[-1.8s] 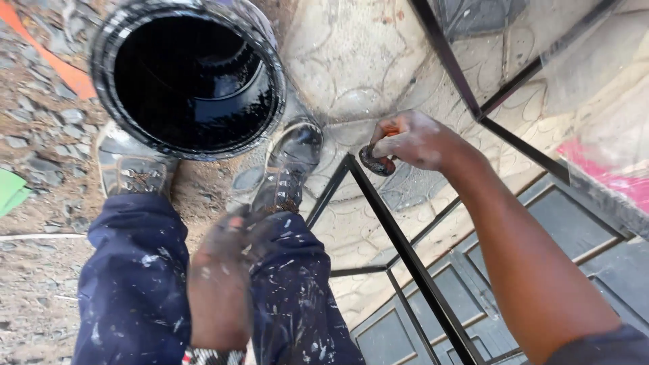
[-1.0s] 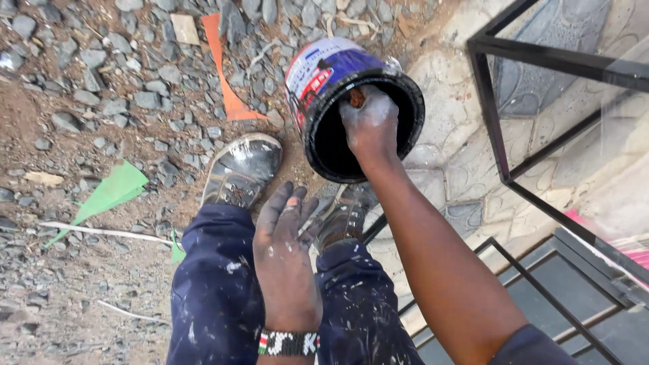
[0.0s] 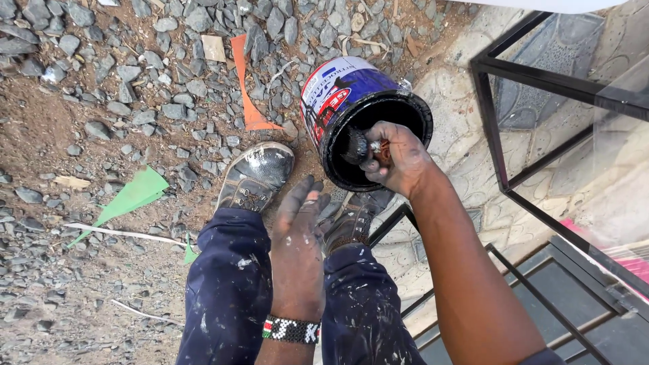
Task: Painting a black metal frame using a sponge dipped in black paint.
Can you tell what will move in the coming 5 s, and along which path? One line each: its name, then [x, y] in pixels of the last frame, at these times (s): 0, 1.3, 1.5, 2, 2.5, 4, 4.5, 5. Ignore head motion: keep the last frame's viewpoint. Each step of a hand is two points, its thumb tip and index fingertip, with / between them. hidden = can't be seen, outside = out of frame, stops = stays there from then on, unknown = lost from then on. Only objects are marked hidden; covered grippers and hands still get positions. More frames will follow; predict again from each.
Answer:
open can of black paint: [366, 122] [366, 122] [366, 122] [366, 122] [366, 122] [355, 132] [366, 206] outside
orange sponge with black paint-soaked tip: [365, 148] [366, 160] [353, 147] [422, 200] [437, 224] [428, 207] [431, 324] outside
left hand: [312, 196]/[314, 177] [317, 200]/[309, 182] [317, 197]/[311, 177] [298, 164]/[289, 152] [346, 182]/[336, 169] [281, 131]/[278, 129] [265, 249]/[272, 235] outside
right hand: [370, 140]/[375, 140] [362, 147]/[371, 149] [350, 138]/[356, 142] [438, 193]/[422, 190] [451, 228]/[445, 226] [439, 210]/[432, 203] [448, 318]/[446, 304] outside

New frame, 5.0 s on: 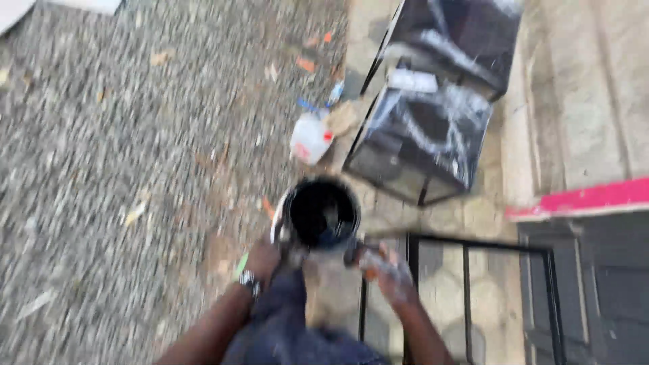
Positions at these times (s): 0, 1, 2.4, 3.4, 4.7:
open can of black paint: [319, 213] outside outside outside outside
orange sponge with black paint-soaked tip: [360, 260] outside outside outside outside
left hand: [277, 252]/[275, 255] outside outside outside outside/[630, 320]
right hand: [368, 253]/[376, 252] outside outside outside outside

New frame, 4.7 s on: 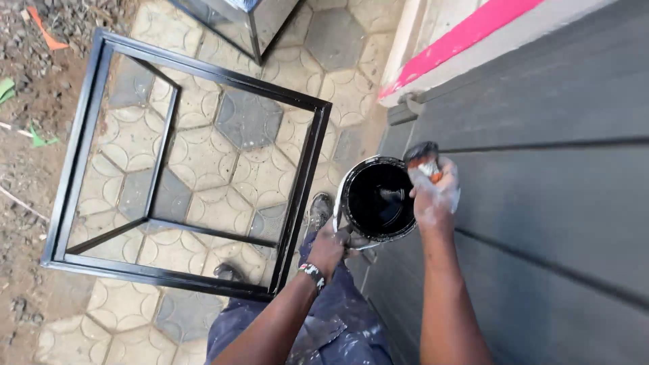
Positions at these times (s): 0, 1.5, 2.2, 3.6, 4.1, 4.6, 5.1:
open can of black paint: [378, 201] [336, 177] [308, 116] [220, 76] stops
orange sponge with black paint-soaked tip: [425, 161] [288, 135] [332, 104] [267, 94] [281, 134] [238, 116] [232, 69]
left hand: [348, 240]/[344, 212] [318, 206]/[311, 199] [314, 161]/[316, 160] [250, 113]/[255, 117] [231, 124]/[240, 136] [168, 105]/[174, 123] [218, 61]/[219, 71]
right hand: [410, 174]/[424, 166] [287, 138]/[290, 142] [329, 109]/[336, 99] [268, 96]/[268, 92] [278, 132]/[283, 135] [233, 116]/[239, 118] [228, 66]/[235, 59]

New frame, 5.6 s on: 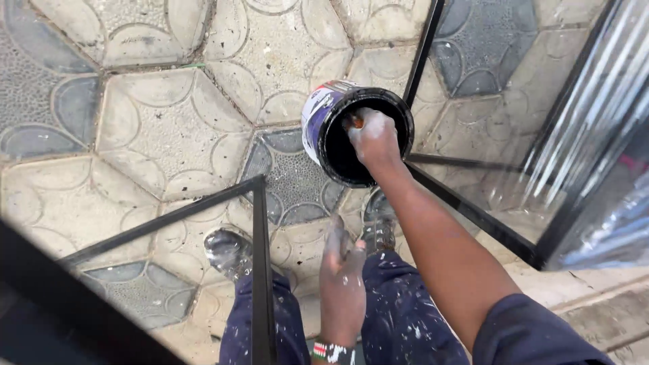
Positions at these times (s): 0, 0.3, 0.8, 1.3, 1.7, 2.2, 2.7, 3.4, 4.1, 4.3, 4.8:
orange sponge with black paint-soaked tip: [354, 122] [353, 119] [352, 137] [357, 154] [343, 146] [342, 149] [340, 175] [293, 307] [274, 207] [270, 181] [284, 266]
left hand: [362, 243]/[334, 222] [338, 232]/[320, 217] [341, 225]/[324, 212] [341, 233]/[328, 213] [337, 234]/[326, 218] [339, 240]/[330, 222] [396, 280]/[399, 276] [575, 353]/[556, 323] [395, 304]/[387, 284] [323, 296]/[324, 277] [299, 304]/[303, 285]
right hand: [355, 129]/[363, 117] [350, 124]/[359, 127] [349, 132]/[351, 135] [361, 144]/[362, 143] [353, 145]/[346, 133] [345, 148]/[344, 151] [341, 171]/[337, 170] [281, 314]/[272, 291] [276, 207]/[268, 198] [272, 179]/[267, 172] [284, 266]/[279, 266]

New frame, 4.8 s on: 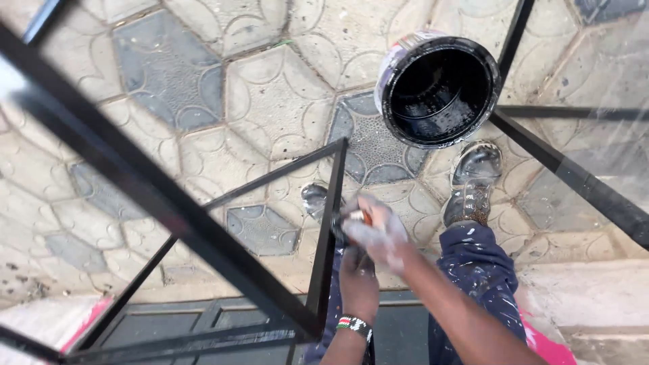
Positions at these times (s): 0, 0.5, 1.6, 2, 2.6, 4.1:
orange sponge with black paint-soaked tip: [348, 222] [333, 253] [321, 146] [367, 167] [348, 232] [268, 167]
left hand: [369, 257]/[374, 242] [396, 257]/[393, 242] [391, 230]/[373, 207] [373, 243]/[365, 218] [343, 315]/[352, 309] [10, 288]/[112, 198]
right hand: [347, 222]/[345, 222] [384, 241]/[368, 220] [331, 161]/[332, 168] [370, 175]/[362, 159] [343, 238]/[344, 231] [266, 179]/[261, 155]

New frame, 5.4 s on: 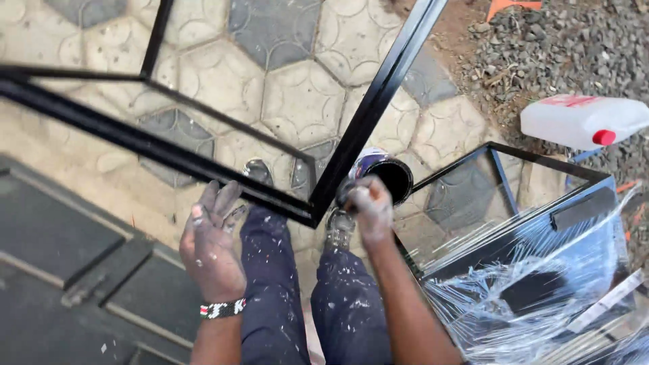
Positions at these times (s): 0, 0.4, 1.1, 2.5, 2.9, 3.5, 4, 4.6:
open can of black paint: [384, 177] [384, 177] [384, 177] [384, 177] [374, 172] [255, 229] [209, 218] [209, 218]
orange sponge with black paint-soaked tip: [352, 194] [350, 225] [301, 184] [384, 186] [396, 144] [288, 202] [232, 201] hidden
left hand: [198, 212]/[213, 186] [226, 276]/[247, 249] [205, 301]/[235, 275] [326, 247]/[340, 241] [371, 188]/[367, 184] [244, 241]/[242, 235] [215, 248]/[220, 248] [232, 250]/[241, 244]
right hand: [353, 194]/[354, 191] [338, 229]/[342, 213] [299, 194]/[306, 187] [382, 191]/[396, 199] [396, 143]/[398, 145] [290, 202]/[293, 203] [233, 202]/[240, 198] [263, 181]/[263, 175]

